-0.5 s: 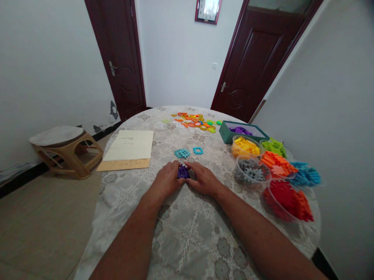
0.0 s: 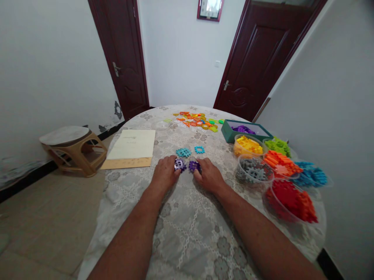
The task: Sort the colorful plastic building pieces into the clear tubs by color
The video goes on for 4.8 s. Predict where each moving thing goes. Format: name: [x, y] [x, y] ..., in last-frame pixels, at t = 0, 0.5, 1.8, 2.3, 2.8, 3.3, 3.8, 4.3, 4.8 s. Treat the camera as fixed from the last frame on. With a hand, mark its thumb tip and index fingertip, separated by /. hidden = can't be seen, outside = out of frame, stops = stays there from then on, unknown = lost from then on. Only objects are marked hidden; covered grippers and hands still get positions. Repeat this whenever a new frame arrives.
purple building pieces: [187, 166] [190, 167] [187, 164] [190, 167] [231, 157] [245, 129] hidden hidden hidden
blue square frame piece: [199, 149] [199, 149] [199, 149] [199, 149] [199, 149] [199, 149] [198, 150] [190, 147] [184, 150]
left hand: [178, 169]/[177, 159] [185, 174]/[181, 161] [188, 167]/[190, 154] [188, 171]/[190, 153] [183, 163]/[184, 157] [184, 161]/[185, 159] [174, 156]/[174, 154] stops
right hand: [195, 170]/[195, 161] [198, 171]/[199, 162] [189, 167]/[188, 164] [187, 168]/[188, 168] [229, 156]/[226, 152] [248, 124]/[252, 120] [203, 153]/[196, 145] [191, 153]/[186, 143] [183, 158]/[181, 150]

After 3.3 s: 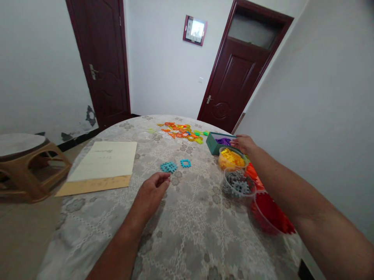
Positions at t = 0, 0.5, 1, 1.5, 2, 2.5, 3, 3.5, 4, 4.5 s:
light blue lattice pieces: [169, 167] [169, 167] [169, 167] [167, 169] [174, 175] [186, 194] [182, 175] [190, 179] stops
blue square frame piece: [186, 163] [184, 164] [176, 162] [170, 165] [178, 175] [196, 196] [200, 187] [198, 187] stops
left hand: [171, 180]/[172, 176] [160, 174]/[159, 171] [157, 174]/[157, 171] [158, 174]/[157, 171] [176, 180]/[171, 174] [190, 193]/[186, 188] [188, 179]/[184, 174] [199, 186]/[190, 172] [193, 183]/[185, 173] [197, 184]/[188, 176]
right hand: [231, 138]/[235, 134] [190, 168]/[183, 159] [178, 168]/[173, 157] [168, 174]/[167, 164] [170, 185]/[173, 173] [190, 206]/[189, 186] [196, 196]/[196, 177] stops

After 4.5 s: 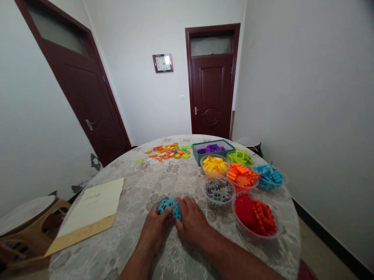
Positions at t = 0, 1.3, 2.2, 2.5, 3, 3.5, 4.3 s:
light blue lattice pieces: [165, 206] [166, 206] [166, 206] [167, 206] [163, 204] [170, 211] [176, 208]
blue square frame piece: [176, 209] [179, 211] [181, 214] [181, 219] [183, 215] [184, 218] [187, 213]
left hand: [173, 206]/[168, 199] [177, 211]/[168, 195] [177, 209]/[166, 193] [177, 208]/[164, 191] [168, 202]/[164, 202] [180, 211]/[173, 204] [175, 212]/[167, 201]
right hand: [179, 220]/[174, 200] [179, 219]/[178, 199] [180, 208]/[177, 207] [179, 209]/[176, 207] [183, 204]/[180, 199] [184, 203]/[182, 199] [183, 211]/[176, 200]

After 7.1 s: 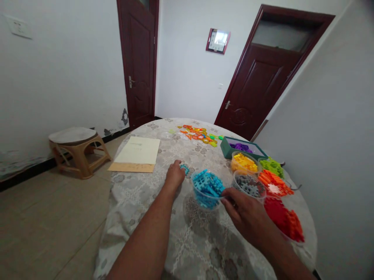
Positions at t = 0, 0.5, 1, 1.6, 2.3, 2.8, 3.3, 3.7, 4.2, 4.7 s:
clear plastic tub: [208, 190] [193, 184] [209, 167] [230, 160] [234, 159] [214, 171] [187, 196] [185, 197] [183, 201] [187, 199]
heap of blue building pieces: [208, 187] [192, 182] [198, 172] [204, 176] [196, 173] [195, 170] [195, 167] [195, 165] [196, 166] [198, 164]
left hand: [182, 169]/[183, 162] [180, 161]/[184, 160] [182, 162]/[186, 159] [200, 178]/[201, 170] [200, 178]/[194, 168] unknown
right hand: [222, 201]/[222, 203] [208, 179]/[207, 182] [213, 176]/[213, 176] [230, 172]/[229, 171] [235, 172]/[232, 169] [227, 171]/[221, 173] [214, 183]/[203, 188] [212, 184]/[200, 190] [211, 186]/[198, 191] [216, 185]/[201, 190]

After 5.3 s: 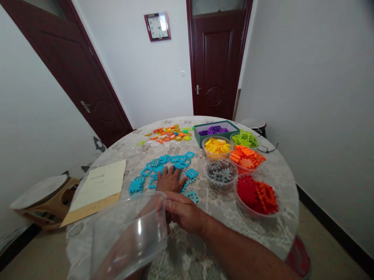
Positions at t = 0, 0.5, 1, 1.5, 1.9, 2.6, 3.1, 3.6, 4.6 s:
orange building pieces: [266, 197] [266, 197] [266, 197] [266, 197] [266, 197] [266, 197] [268, 199] [222, 193] [151, 183]
clear plastic tub: [130, 236] [127, 218] [229, 158] [301, 163] [281, 163] stops
heap of blue building pieces: [165, 173] [165, 172] [158, 178] [160, 180] [160, 180] [160, 180] [161, 182] [152, 190] [149, 199]
clear plastic tub: [257, 197] [257, 197] [257, 197] [257, 197] [257, 197] [257, 197] [257, 200] [224, 185] [176, 164]
heap of red building pieces: [248, 192] [248, 192] [248, 192] [248, 192] [248, 192] [248, 192] [250, 195] [215, 191] [164, 185]
left hand: [186, 177]/[181, 171] [178, 178]/[173, 168] [186, 191]/[184, 179] [195, 199]/[192, 185] [194, 197]/[192, 182] [196, 200]/[192, 185] [170, 198]/[171, 187] [151, 191]/[156, 180] [137, 184]/[145, 178]
right hand: [164, 203]/[157, 210] [161, 202]/[155, 208] [285, 178]/[263, 173] [314, 171]/[313, 169] [288, 165]/[291, 164] [290, 219]/[282, 210] [283, 220]/[281, 210] unknown

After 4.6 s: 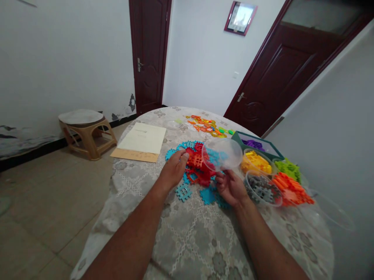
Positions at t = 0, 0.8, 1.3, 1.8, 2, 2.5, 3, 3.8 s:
orange building pieces: [197, 159] [191, 152] [188, 151] stops
heap of blue building pieces: [190, 173] [197, 168] [198, 167] [199, 166] [200, 166] [201, 165] [201, 167] [199, 169]
clear plastic tub: [222, 156] [247, 150] [231, 152] [223, 153] [224, 154] [222, 155] [257, 151] [262, 149]
heap of red building pieces: [199, 167] [203, 160] [203, 159] [203, 159] [203, 158] [203, 156] [204, 161] [202, 161]
left hand: [187, 154]/[190, 153] [210, 170]/[207, 163] unknown
right hand: [224, 168]/[223, 169] [251, 165]/[241, 166] [243, 165]/[229, 166] [241, 166]/[226, 167] [242, 166]/[227, 166] [238, 166]/[224, 167] [262, 167]/[249, 165] [265, 167]/[252, 164]

